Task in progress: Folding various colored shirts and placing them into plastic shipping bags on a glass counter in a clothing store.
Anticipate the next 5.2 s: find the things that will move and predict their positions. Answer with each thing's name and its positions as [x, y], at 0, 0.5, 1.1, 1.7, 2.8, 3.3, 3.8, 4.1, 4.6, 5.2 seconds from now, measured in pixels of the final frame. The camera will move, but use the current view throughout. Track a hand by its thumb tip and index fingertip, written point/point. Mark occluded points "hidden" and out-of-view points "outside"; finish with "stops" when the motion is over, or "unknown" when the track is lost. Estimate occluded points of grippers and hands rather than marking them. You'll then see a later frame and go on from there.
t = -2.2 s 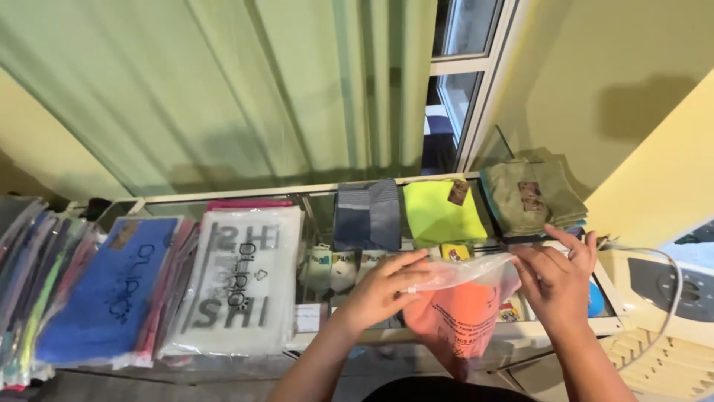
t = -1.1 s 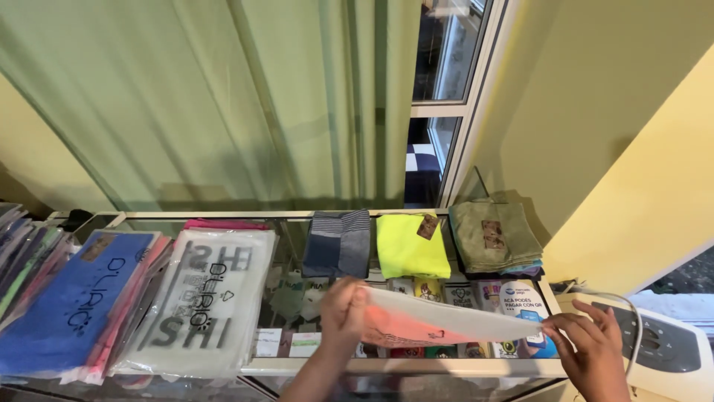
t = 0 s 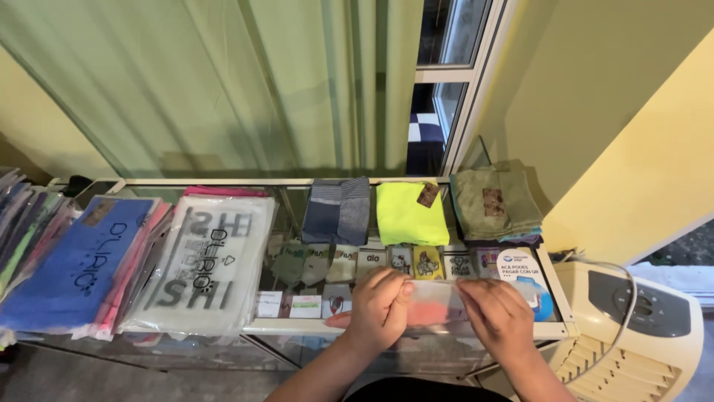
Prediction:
orange shirt: [424, 313] [421, 319] [431, 302] [569, 228] [420, 280] [420, 280] [420, 280] [420, 280] hidden hidden
frosted plastic zip bag: [433, 306] [437, 323] [410, 321] [332, 324] [418, 348] [473, 327] [414, 324] [257, 304] [182, 249] [198, 262]
left hand: [407, 283]/[411, 288] [421, 298]/[430, 291] [375, 282]/[385, 269] [297, 279]/[299, 277] [433, 300]/[430, 304] [391, 289]/[390, 291] [294, 325]/[295, 326] [111, 330]/[110, 327] [202, 313]/[208, 304] [218, 270]/[194, 248]
right hand: [461, 294]/[463, 283] [428, 326]/[421, 307] [471, 275]/[464, 284] [656, 196]/[659, 191] [442, 305]/[438, 299] [577, 280]/[583, 286] unknown

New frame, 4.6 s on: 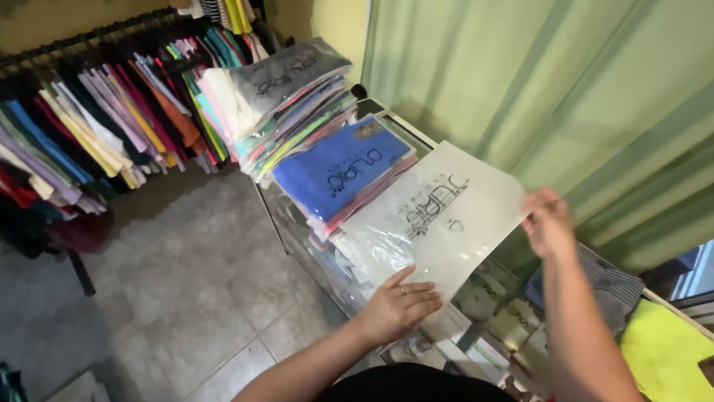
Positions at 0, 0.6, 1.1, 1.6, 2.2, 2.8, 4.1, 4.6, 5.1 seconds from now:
frosted plastic zip bag: [430, 223] [425, 240] stops
left hand: [431, 309]/[441, 306] [448, 268]/[437, 228] [445, 255]/[424, 215] [446, 254]/[422, 217] [445, 253]/[421, 219] stops
right hand: [533, 195]/[536, 191] [449, 202]/[450, 183] [420, 209]/[420, 184] [417, 210]/[418, 185] [414, 211]/[416, 187] [413, 212]/[415, 189] stops

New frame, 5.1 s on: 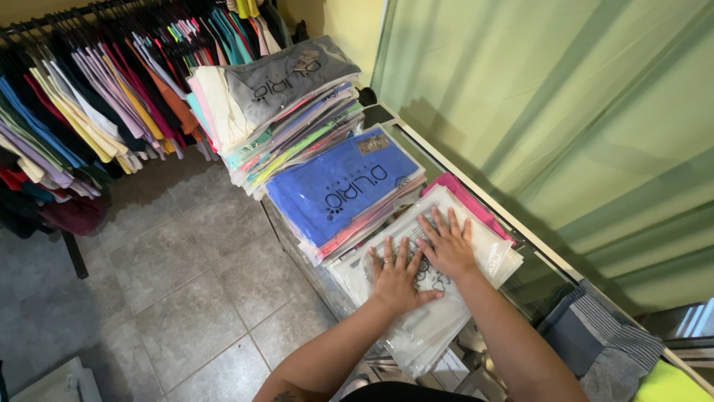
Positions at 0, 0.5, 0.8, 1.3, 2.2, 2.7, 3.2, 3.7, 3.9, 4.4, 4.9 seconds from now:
left hand: [445, 297]/[420, 251] [445, 300]/[420, 251] [445, 300]/[421, 250] [441, 298]/[422, 253] [438, 342]/[421, 289] [488, 395]/[495, 371] outside outside outside outside outside
right hand: [416, 240]/[417, 215] [415, 240]/[417, 215] [416, 240]/[417, 215] [419, 238]/[422, 214] [414, 252]/[421, 221] outside/[537, 396] outside outside outside outside outside

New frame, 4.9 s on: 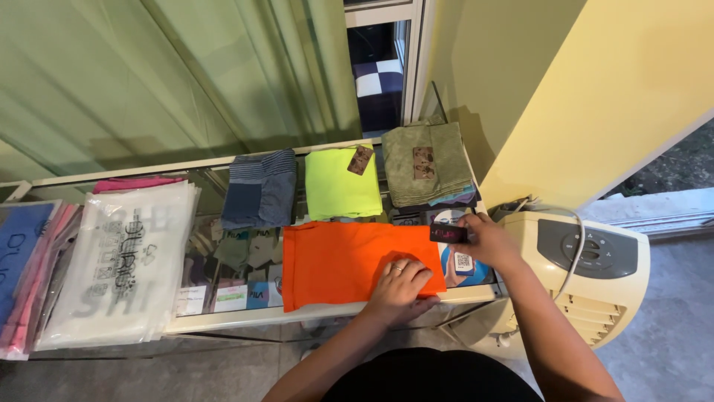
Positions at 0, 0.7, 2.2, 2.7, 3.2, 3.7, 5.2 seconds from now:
orange shirt: [359, 262] [358, 263] [369, 259] [367, 260] [340, 271] [350, 275] [326, 267]
left hand: [440, 299]/[429, 274] [443, 298]/[429, 274] [317, 260]/[288, 263] [307, 257]/[292, 254] [323, 257]/[322, 247] [317, 252]/[319, 252] [224, 283]/[231, 275]
right hand: [451, 252]/[458, 227] [438, 251]/[433, 254] [435, 241]/[446, 240] [419, 248]/[434, 243] [341, 262]/[349, 238] [333, 257]/[312, 236] [441, 300]/[431, 297]

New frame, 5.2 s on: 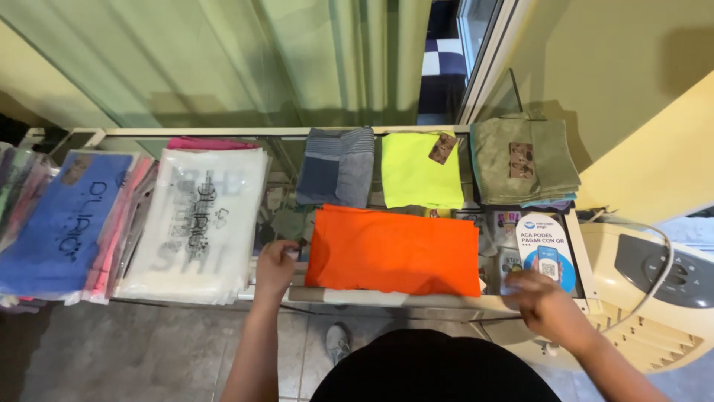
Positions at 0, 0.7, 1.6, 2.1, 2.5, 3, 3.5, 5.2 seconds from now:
orange shirt: [395, 252] [433, 248] [433, 237] [431, 244] [447, 239] [350, 168] [338, 165] [330, 163]
blue shirt in plastic bag: [67, 223] [67, 223] [67, 223] [67, 223] [67, 223] [67, 223] [67, 223] outside
left hand: [293, 255]/[300, 248] [423, 253]/[414, 228] [451, 298]/[452, 277] [447, 273]/[448, 263] [349, 259]/[379, 216] [325, 175]/[318, 165] [312, 168]/[305, 168] [3, 210]/outside
right hand: [520, 304]/[509, 300] [462, 286]/[480, 266] [481, 281]/[457, 269] [472, 295]/[454, 254] [485, 223]/[476, 208] [376, 156]/[388, 141] [355, 164]/[375, 145] [469, 191]/[466, 172]

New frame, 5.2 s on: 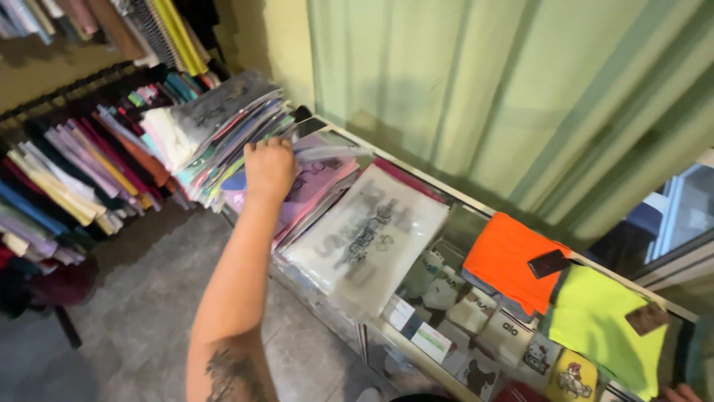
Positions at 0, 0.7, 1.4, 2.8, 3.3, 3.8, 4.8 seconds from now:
blue shirt in plastic bag: [262, 170] outside outside outside outside outside outside
left hand: [289, 157]/[287, 154] [564, 356]/[559, 356] outside outside outside outside outside
right hand: [661, 382]/[668, 359] outside outside outside outside outside outside

